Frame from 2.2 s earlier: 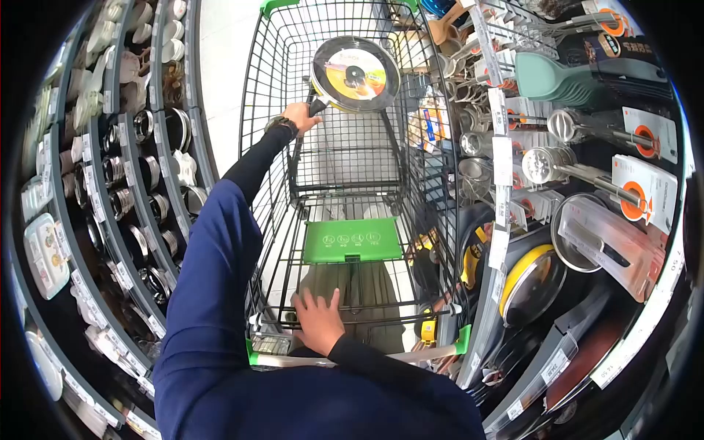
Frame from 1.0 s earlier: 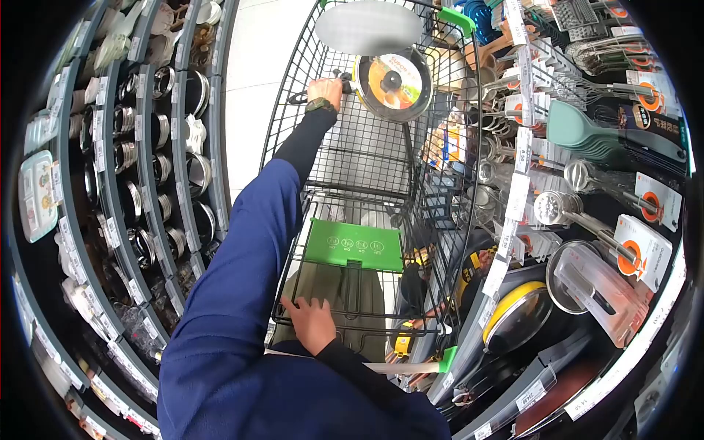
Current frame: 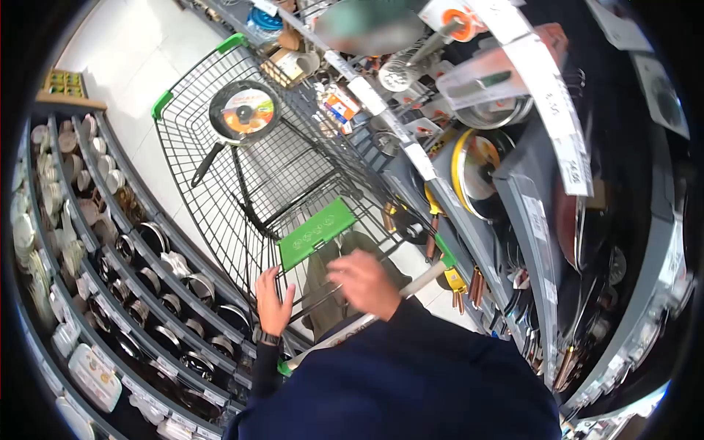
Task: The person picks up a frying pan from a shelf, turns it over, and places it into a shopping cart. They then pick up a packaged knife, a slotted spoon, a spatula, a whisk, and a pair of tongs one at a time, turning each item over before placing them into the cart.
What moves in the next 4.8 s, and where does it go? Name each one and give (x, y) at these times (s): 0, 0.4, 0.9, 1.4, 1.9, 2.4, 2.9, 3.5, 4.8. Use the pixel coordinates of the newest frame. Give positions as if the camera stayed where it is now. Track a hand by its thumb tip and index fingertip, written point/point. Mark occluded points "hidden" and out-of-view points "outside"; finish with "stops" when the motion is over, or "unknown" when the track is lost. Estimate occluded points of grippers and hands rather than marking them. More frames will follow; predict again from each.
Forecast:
wire shopping cart with green trim: (284, 187) (290, 189) (290, 196) (290, 206) (294, 224) (301, 218) (321, 227) (335, 247) (365, 276)
left hand: (291, 286)/(277, 269) (316, 304)/(304, 298) (329, 303)/(316, 300) (330, 306)/(314, 309) (332, 309)/(318, 312) (332, 307)/(317, 309) (332, 303)/(315, 301) (333, 305)/(316, 303) (332, 301)/(309, 297)
right hand: (343, 283)/(336, 276) (430, 253)/(427, 255) (435, 248)/(435, 249) (448, 250)/(453, 246) (451, 246)/(462, 236) (452, 306)/(465, 292) (508, 332)/(511, 328) (530, 294)/(527, 293) (529, 315)/(526, 316)

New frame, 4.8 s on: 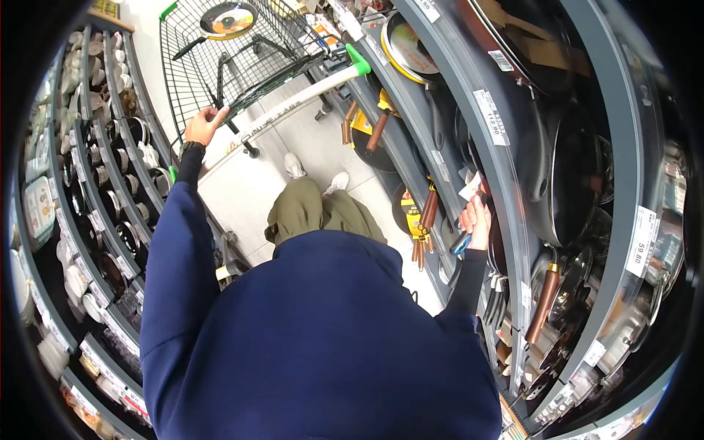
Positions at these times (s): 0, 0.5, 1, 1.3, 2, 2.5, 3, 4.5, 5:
dark frying pan with orange label and blue-tipped handle: (469, 148) (440, 124) (365, 90) (315, 79) (295, 85) (270, 90) (266, 89) stops
wire shopping cart with green trim: (251, 64) (252, 58) (202, 64) stops
left hand: (227, 110)/(215, 115) (217, 112)/(205, 105) (348, 216)/(349, 205) (358, 231)/(352, 220) (354, 228)/(356, 229) (349, 222)/(351, 223) (344, 212)/(354, 214) (323, 167)/(329, 179) (320, 171)/(329, 182)
right hand: (477, 197)/(472, 198) (442, 206)/(440, 213) (378, 188)/(377, 190) (333, 176)/(335, 178) (316, 177)/(317, 177) (303, 178)/(301, 172) (303, 166)/(300, 167) (324, 98)/(319, 93) (273, 91)/(271, 70)

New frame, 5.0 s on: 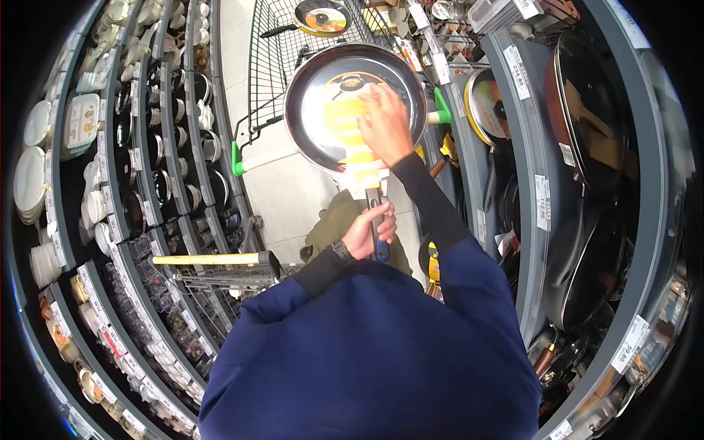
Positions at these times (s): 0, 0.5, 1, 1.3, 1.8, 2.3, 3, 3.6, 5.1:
dark frying pan with orange label and blue-tipped handle: (355, 110) (353, 108) (351, 108) (350, 111) (426, 130) (426, 146) (420, 131) (425, 102) (294, 19)
left hand: (384, 203)/(389, 215) (380, 201)/(381, 220) (390, 206)/(390, 206) (381, 227)/(376, 221) (365, 265)/(362, 254) (373, 278)/(376, 267) (368, 273)/(359, 284) (352, 249)/(346, 264) (259, 79)/(257, 84)
right hand: (365, 114)/(369, 93) (324, 122)/(326, 89) stops

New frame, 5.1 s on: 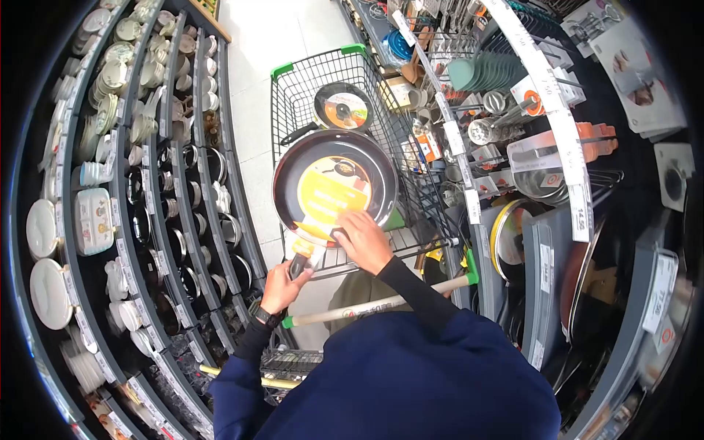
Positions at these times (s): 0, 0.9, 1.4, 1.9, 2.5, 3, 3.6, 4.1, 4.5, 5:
dark frying pan with orange label and blue-tipped handle: (336, 187) (333, 102) (336, 101) (328, 98) (323, 101) (324, 101) (325, 101) (324, 100) (323, 100) (330, 94)
wire shopping cart with green trim: (354, 181) (351, 171) (351, 166) (338, 168) stops
left hand: (310, 273)/(306, 270) (313, 142)/(300, 146) (320, 133)/(309, 133) (315, 126)/(308, 126) (310, 122)/(300, 122) (312, 124)/(302, 124) (312, 127)/(301, 128) (313, 121)/(303, 121) (308, 122)/(298, 120) (280, 124)/(261, 121)
right hand: (341, 235)/(342, 221) (341, 245)/(341, 239) (342, 246)/(342, 240) (343, 244)/(342, 238) (341, 247)/(340, 243) (329, 262)/(338, 262) (331, 255)/(336, 255) stops

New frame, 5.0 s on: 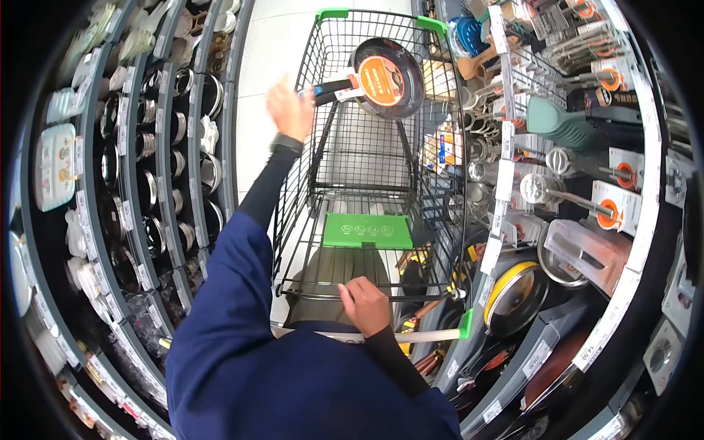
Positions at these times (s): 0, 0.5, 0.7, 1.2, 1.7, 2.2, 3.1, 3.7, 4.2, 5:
wire shopping cart with green trim: (370, 174) (375, 178) (376, 179) (373, 181) (394, 193) (398, 197) (391, 148) (367, 80) (361, 67) (381, 54)
left hand: (311, 88)/(286, 76) (298, 96)/(301, 96) (299, 101)/(300, 94) (296, 104)/(295, 103) (310, 224)/(310, 201) (300, 298)/(302, 282) (295, 229)/(284, 216) (264, 153)/(253, 140) (258, 132)/(251, 112) (268, 121)/(260, 102)
right hand: (343, 286)/(350, 291) (345, 288)/(353, 294) (345, 289)/(354, 296) (346, 291)/(353, 296) (441, 312)/(444, 309) (462, 322)/(464, 316) (478, 245)/(476, 246) (460, 172)/(458, 178) (517, 245)/(525, 243) (595, 277)/(600, 282)

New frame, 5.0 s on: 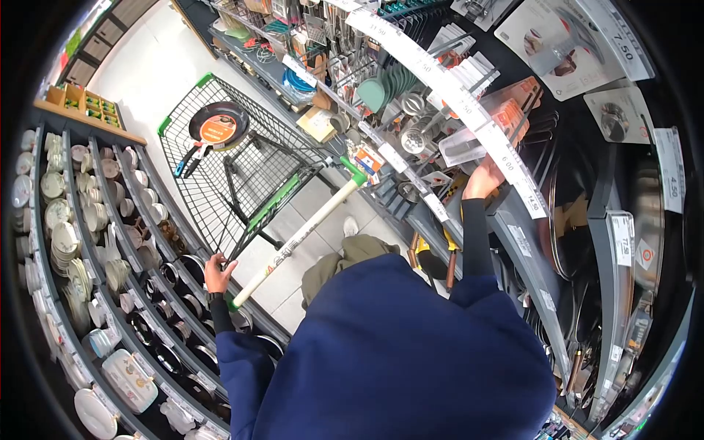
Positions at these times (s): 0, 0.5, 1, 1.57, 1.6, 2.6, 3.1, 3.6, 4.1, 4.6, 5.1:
wire shopping cart with green trim: (253, 170) (253, 169) (248, 171) (248, 154) stops
knife in peach and white package: (479, 137) (472, 166) (460, 171) (415, 206) (413, 208) (388, 211) (396, 221) (393, 225) (392, 227) (393, 224) (396, 222)
left hand: (235, 263)/(222, 256) (233, 260)/(220, 254) (218, 255)/(204, 241) (389, 233)/(396, 221) (388, 235)/(395, 223) (369, 236)/(375, 231) (377, 242)/(383, 237) (373, 245)/(378, 240) (370, 246)/(375, 241) (374, 244)/(378, 239) (375, 242)/(379, 238)
right hand: (490, 150)/(502, 145) (491, 165)/(500, 159) (484, 166)/(487, 160) (454, 188)/(450, 181) (453, 190)/(449, 183) (393, 211)/(397, 204) (405, 221)/(408, 213) (400, 226)/(404, 218) (397, 227)/(403, 218) (399, 223)/(406, 213) (404, 218)/(411, 210)

